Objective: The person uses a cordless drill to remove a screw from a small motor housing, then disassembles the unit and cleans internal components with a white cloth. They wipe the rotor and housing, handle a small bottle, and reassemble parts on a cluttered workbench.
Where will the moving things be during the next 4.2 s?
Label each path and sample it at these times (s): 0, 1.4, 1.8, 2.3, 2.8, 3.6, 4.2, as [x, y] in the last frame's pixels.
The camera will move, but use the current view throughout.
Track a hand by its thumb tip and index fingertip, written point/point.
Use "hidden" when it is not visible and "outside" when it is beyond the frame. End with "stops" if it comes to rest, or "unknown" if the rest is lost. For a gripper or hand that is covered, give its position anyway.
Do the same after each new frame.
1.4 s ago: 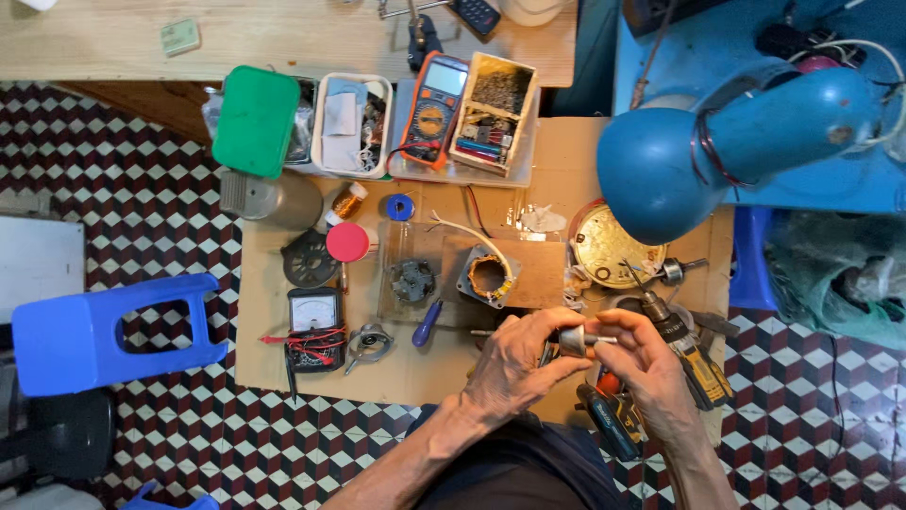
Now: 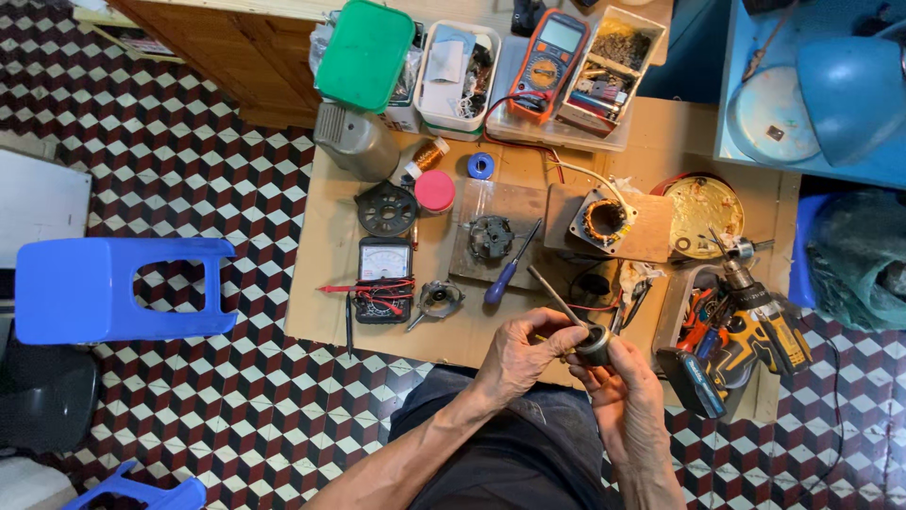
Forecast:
metal motor rotor with shaft: [590, 341] [632, 361] [709, 338] [644, 282] [639, 296] stops
round metal motor end cover: [439, 299] [442, 301] [455, 294] [567, 312] [613, 273] [599, 266] [477, 252]
left hand: [578, 335]/[578, 330] [434, 285]/[437, 269] [450, 302]/[453, 286] [556, 321]/[553, 295] [595, 254]/[603, 269] [572, 250]/[596, 265] [455, 242]/[475, 247]
right hand: [619, 347]/[602, 336] [655, 378]/[639, 354] [712, 344]/[705, 331] [631, 273]/[655, 272] [628, 295]/[655, 290] [626, 334]/[644, 323] [658, 362]/[664, 350]

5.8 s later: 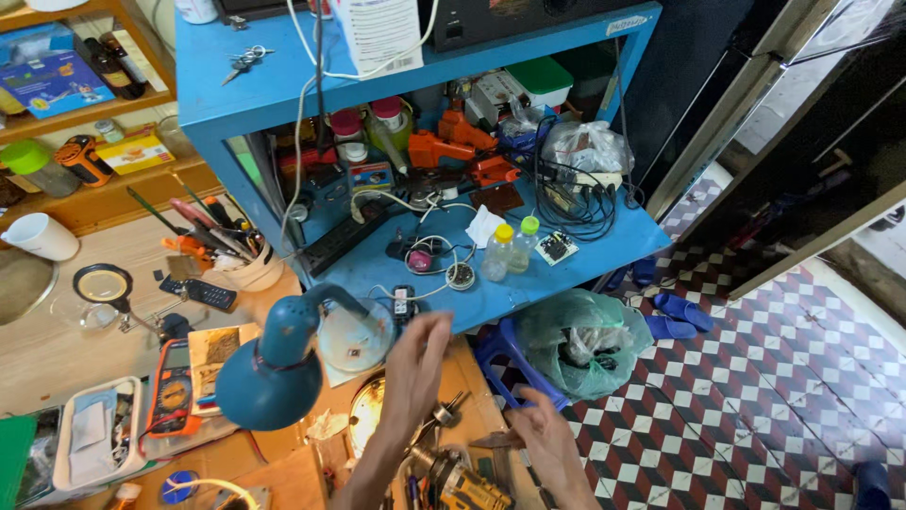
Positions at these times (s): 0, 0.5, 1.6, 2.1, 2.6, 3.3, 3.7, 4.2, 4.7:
white cloth: [484, 225] [490, 222] [423, 480] outside outside outside outside outside outside
left hand: [440, 330]/[447, 322] [500, 183]/[497, 204] outside outside outside outside outside outside outside
right hand: [512, 414]/[521, 391] [550, 452]/[550, 441] [421, 443]/[400, 435] outside outside outside outside outside outside

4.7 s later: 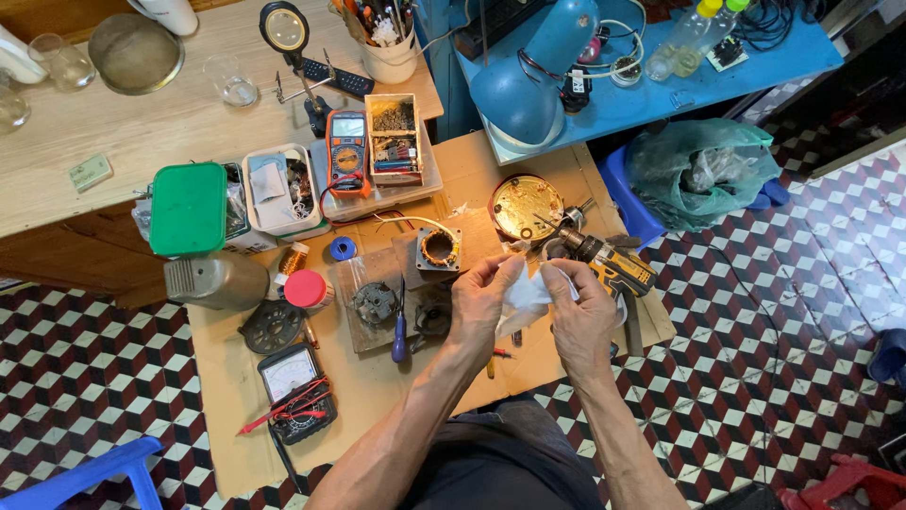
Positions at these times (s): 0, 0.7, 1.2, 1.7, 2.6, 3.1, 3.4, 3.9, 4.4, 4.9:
white cloth: [527, 296] [543, 307] [543, 318] [496, 373] [550, 285] [554, 287] [557, 288] [568, 288] stops
small torn piece of white cloth: hidden hidden [512, 269] [378, 257] [389, 366] [392, 369] [380, 391] [377, 406] [391, 419] [468, 332]
metal tweezers: hidden hidden hidden hidden hidden hidden [513, 318] [513, 318] [514, 301] [567, 357]
left hand: [515, 262]/[519, 259] [514, 250]/[519, 245] [522, 284]/[530, 283] [399, 256]/[407, 265] [391, 371]/[398, 370] [391, 373]/[392, 372] [378, 394]/[381, 391] [373, 413]/[379, 408] [388, 423]/[393, 418] [462, 335]/[465, 329]
right hand: [546, 271]/[542, 268] [537, 288]/[529, 278] [535, 294]/[526, 304] [494, 349]/[484, 355] [563, 296]/[564, 287] [554, 274]/[555, 269] [557, 276]/[563, 264] [504, 327]/[509, 327] [512, 317]/[521, 316] [571, 374]/[560, 349]

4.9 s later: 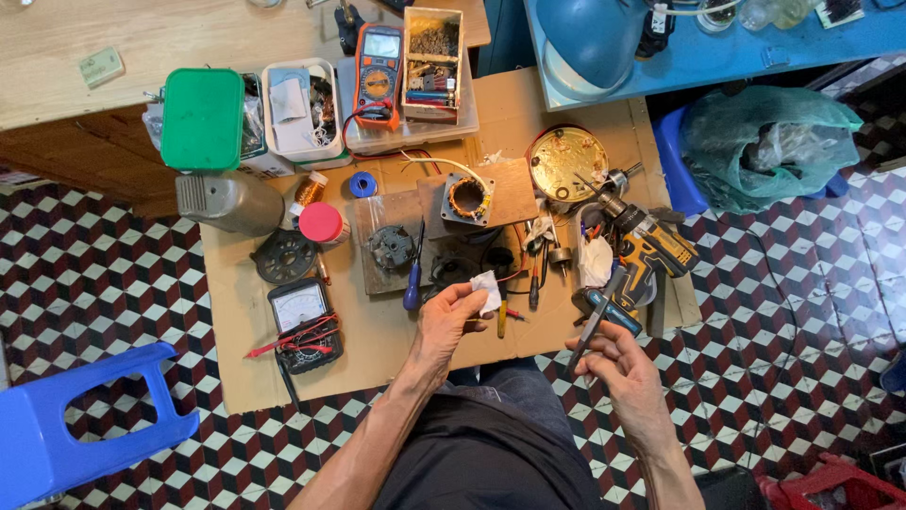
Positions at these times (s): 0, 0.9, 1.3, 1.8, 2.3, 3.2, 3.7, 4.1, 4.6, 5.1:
small torn piece of white cloth: [486, 290] [494, 298] [442, 304] [489, 254] [519, 221] [534, 216] [526, 222] [531, 228] [512, 244] [416, 256]
metal tweezers: [589, 333] [618, 278] [534, 217] [540, 227] [600, 269] [557, 242] [548, 247] [544, 255] [529, 273] [441, 278]
left hand: [479, 294]/[483, 287] [492, 297]/[499, 290] [438, 306]/[437, 304] [486, 257]/[488, 252] [514, 222]/[518, 214] [524, 220]/[516, 187] [516, 222]/[507, 199] [501, 229]/[511, 217] [503, 248]/[518, 245] [405, 260]/[424, 254]
right hand: [589, 350]/[582, 322] [622, 277]/[615, 276] [545, 233]/[544, 221] [554, 247]/[553, 242] [593, 292]/[582, 285] [566, 267]/[563, 251] [558, 271]/[558, 256] [562, 276]/[544, 278] [548, 289]/[534, 297] [462, 281]/[457, 302]

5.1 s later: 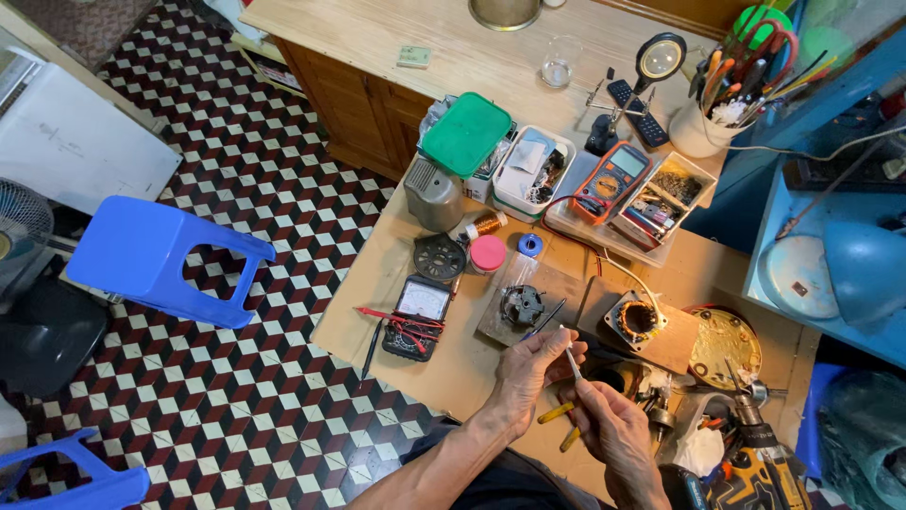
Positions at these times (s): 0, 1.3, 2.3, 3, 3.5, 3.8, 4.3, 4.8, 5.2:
small torn piece of white cloth: [565, 336] [677, 410] outside outside outside outside outside outside outside
metal tweezers: [575, 368] [668, 446] outside outside outside outside outside outside outside
small clear plastic bottle with yellow neck ring: outside outside outside outside outside outside outside [669, 479] [691, 509]
yellow bottle cap: outside outside outside outside outside outside outside [734, 465] outside
left hand: [563, 335]/[574, 339] [694, 432]/[701, 446] outside outside outside outside outside [756, 494]/[750, 458] outside
right hand: [588, 383]/[569, 396] [672, 467]/[655, 462] outside outside outside outside outside outside/[701, 493] outside/[715, 507]

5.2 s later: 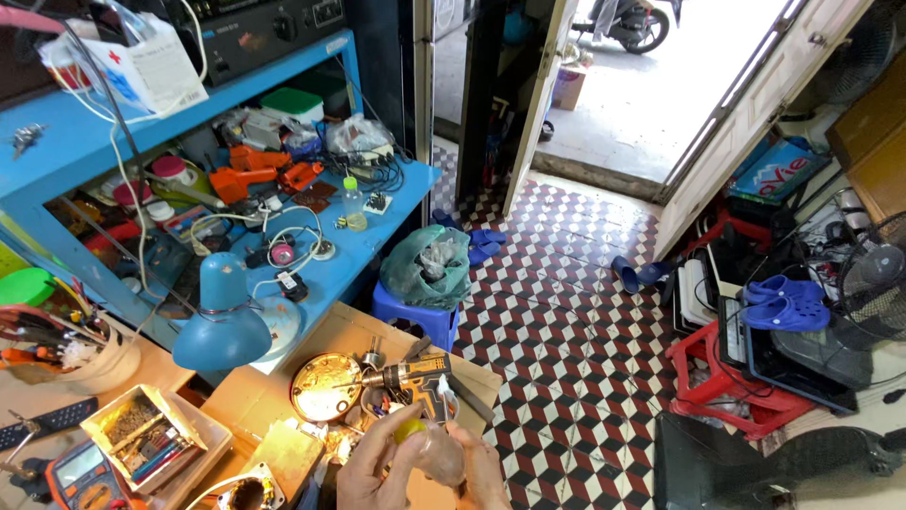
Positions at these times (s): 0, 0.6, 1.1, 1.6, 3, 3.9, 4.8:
small torn piece of white cloth: [443, 385] hidden hidden hidden [409, 389] [427, 365] [401, 334]
metal tweezers: [447, 408] hidden hidden hidden hidden [434, 382] [411, 351]
small clear plastic bottle with yellow neck ring: [436, 453] [424, 445] [444, 441] hidden [446, 432] [452, 423] [422, 391]
yellow bottle cap: [408, 429] [400, 409] [421, 411] [453, 411] [266, 481] [315, 340] [322, 266]
left hand: [417, 442]/[414, 409] [399, 429]/[395, 396] [441, 419]/[431, 387] [483, 389]/[475, 355] [341, 460]/[314, 450] [332, 351]/[319, 334] [436, 384]/[403, 359]
right hand: [455, 423]/[438, 427] [427, 404]/[409, 408] [447, 404]/[429, 408] [472, 368]/[452, 373] [433, 407]/[415, 412] [452, 392]/[437, 404] [427, 363]/[414, 372]

